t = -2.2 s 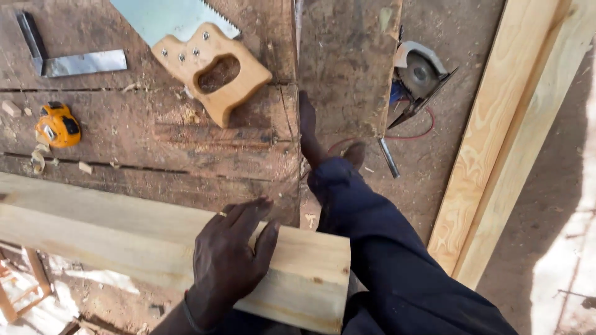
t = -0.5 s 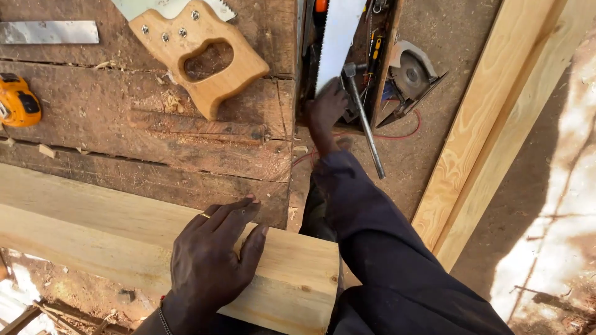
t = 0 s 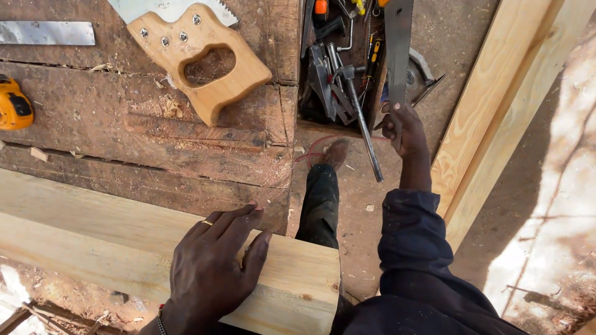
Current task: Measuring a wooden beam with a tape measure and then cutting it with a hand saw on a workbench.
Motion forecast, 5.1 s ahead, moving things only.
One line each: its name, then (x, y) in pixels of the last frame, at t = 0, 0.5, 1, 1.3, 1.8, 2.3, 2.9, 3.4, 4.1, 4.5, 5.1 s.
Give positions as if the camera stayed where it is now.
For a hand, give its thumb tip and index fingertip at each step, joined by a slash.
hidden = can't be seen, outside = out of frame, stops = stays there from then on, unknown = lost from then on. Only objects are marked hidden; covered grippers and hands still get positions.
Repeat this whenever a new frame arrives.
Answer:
steel saw with orange handle: (399, 47) (327, 49) (317, 55) (317, 55) (317, 55) (317, 55) hidden hidden hidden hidden hidden
long metal socket wrench: (363, 126) (363, 126) (363, 130) (336, 115) (330, 91) (318, 86) stops
slim silver pen: hidden hidden hidden hidden hidden hidden hidden hidden outside outside (349, 143)
left hand: (265, 235)/(262, 212) (261, 234)/(259, 211) (261, 234)/(259, 212) (260, 235)/(259, 210) (260, 235)/(259, 210) (264, 238)/(255, 210) outside outside outside outside (28, 285)/(13, 264)
right hand: (393, 108)/(392, 105) (302, 91)/(325, 72) (341, 106)/(356, 94) (332, 112)/(336, 99) (332, 80)/(343, 64) (324, 159)/(325, 153) (340, 257)/(344, 243) (327, 266)/(337, 250) outside outside (332, 155)/(329, 129)

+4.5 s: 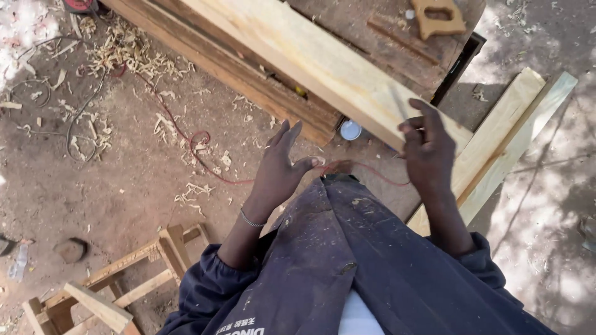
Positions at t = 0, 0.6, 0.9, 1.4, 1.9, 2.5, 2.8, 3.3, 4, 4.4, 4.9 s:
long pale wooden beam: (312, 61) (312, 61) (282, 12) (332, 70) (289, 26) (300, 52) stops
metal try square: outside outside outside outside outside outside outside (422, 71) (419, 152) (431, 141) (438, 145)
wooden toolbox lid: hidden hidden hidden hidden (453, 54) (430, 106) stops
slim silver pen: (402, 110) (493, 73) hidden hidden hidden hidden (418, 222) (418, 214) (416, 200) (418, 187) (431, 181)
left hand: (318, 162)/(302, 124) (337, 42)/(337, 29) (345, 46)/(342, 33) (347, 45)/(337, 33) (344, 48)/(340, 35) outside outside (396, 82)/(396, 77) (394, 194)/(406, 178) (399, 186)/(432, 168) (396, 166)/(443, 160)
right hand: (411, 127)/(408, 112) (481, 77)/(481, 67) (416, 111)/(417, 107) (439, 112)/(439, 106) (421, 126)/(422, 122) (408, 182)/(428, 180) (425, 222)/(423, 219) (428, 157)/(420, 153) (413, 185)/(396, 197) (414, 174)/(403, 186) (423, 169)/(416, 177)

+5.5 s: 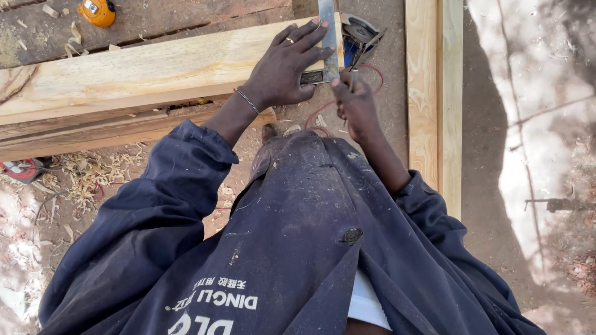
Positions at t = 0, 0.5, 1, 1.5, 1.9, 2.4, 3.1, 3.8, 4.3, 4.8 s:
metal try square: (330, 51) (329, 51) (325, 40) (325, 42) (325, 41) (326, 38) (322, 19) (330, 67) stops
slim silver pen: (353, 81) (409, 71) (354, 26) (363, 55) (350, 47) (368, 67) (423, 74) (375, 86) (359, 83) (351, 83)
left hand: (313, 90)/(333, 53) (311, 87)/(332, 51) (318, 87)/(328, 49) (316, 83)/(330, 48) (315, 82)/(329, 48) (316, 83)/(331, 48) (284, 30)/(285, 23) (317, 69)/(325, 57) stops
right hand: (335, 81)/(337, 80) (415, 60)/(392, 65) (350, 22)/(345, 12) (355, 47)/(352, 36) (342, 43)/(337, 33) (351, 63)/(348, 73) (420, 97)/(419, 87) (375, 104)/(373, 99) (364, 104)/(361, 98) (356, 106)/(352, 99)

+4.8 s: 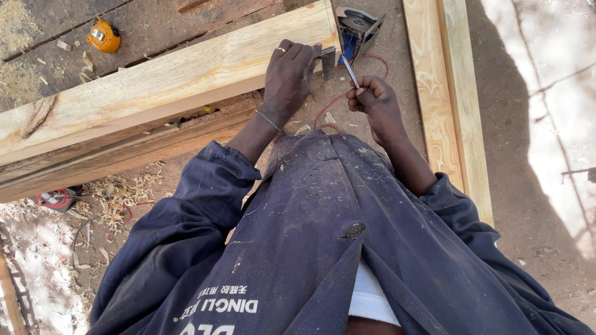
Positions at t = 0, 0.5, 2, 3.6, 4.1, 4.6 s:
metal try square: (327, 60) (327, 59) (325, 59) outside outside outside
left hand: (312, 62)/(317, 48) (315, 62)/(318, 51) (312, 60)/(317, 52) (181, 33)/(164, 24) (139, 4)/(135, 13) (266, 25)/outside
right hand: (357, 92)/(353, 87) (348, 91)/(342, 92) (356, 80)/(348, 77) (532, 94)/(517, 49) unknown

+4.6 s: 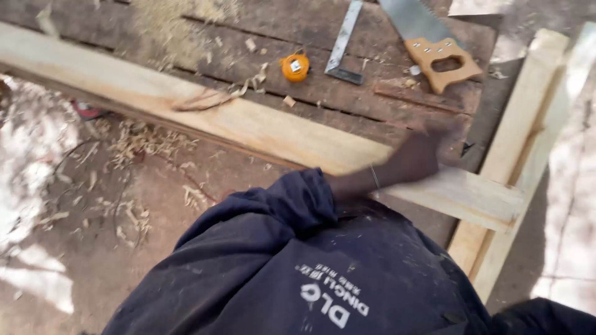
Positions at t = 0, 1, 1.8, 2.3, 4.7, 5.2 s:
long pale wooden beam: (247, 126) (235, 90) (301, 91) (317, 93) hidden hidden
hand saw with wooden handle: (421, 33) (434, 13) (569, 201) (539, 219) (561, 263) (517, 225)
left hand: (444, 160)/(458, 127) (453, 160)/(473, 122) (444, 155)/(455, 97) (462, 156)/(471, 103) unknown
right hand: outside/(583, 60) (471, 64)/(478, 58) (557, 279)/outside (537, 294)/(548, 278) outside outside/(547, 309)

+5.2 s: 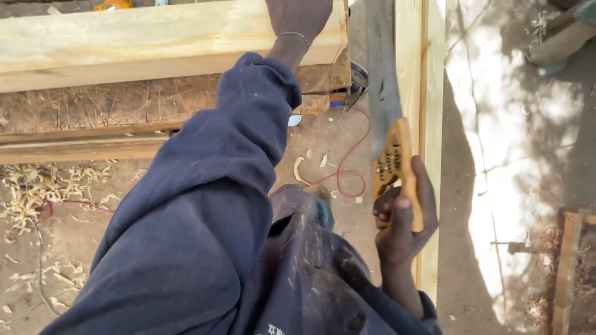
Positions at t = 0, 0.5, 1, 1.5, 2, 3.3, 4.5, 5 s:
long pale wooden beam: hidden (150, 45) (148, 43) (146, 43) (141, 47) (142, 44) (128, 50) (127, 49)
hand saw with wooden handle: (386, 102) (366, 103) (368, 123) (367, 132) (363, 120) outside (363, 116) (358, 157)
right hand: (408, 196)/(418, 161) (389, 201)/(398, 164) (393, 225)/(404, 187) (396, 234)/(408, 198) (391, 213)/(403, 181) (356, 15)/outside (382, 204)/(392, 174) (374, 235)/(382, 229)

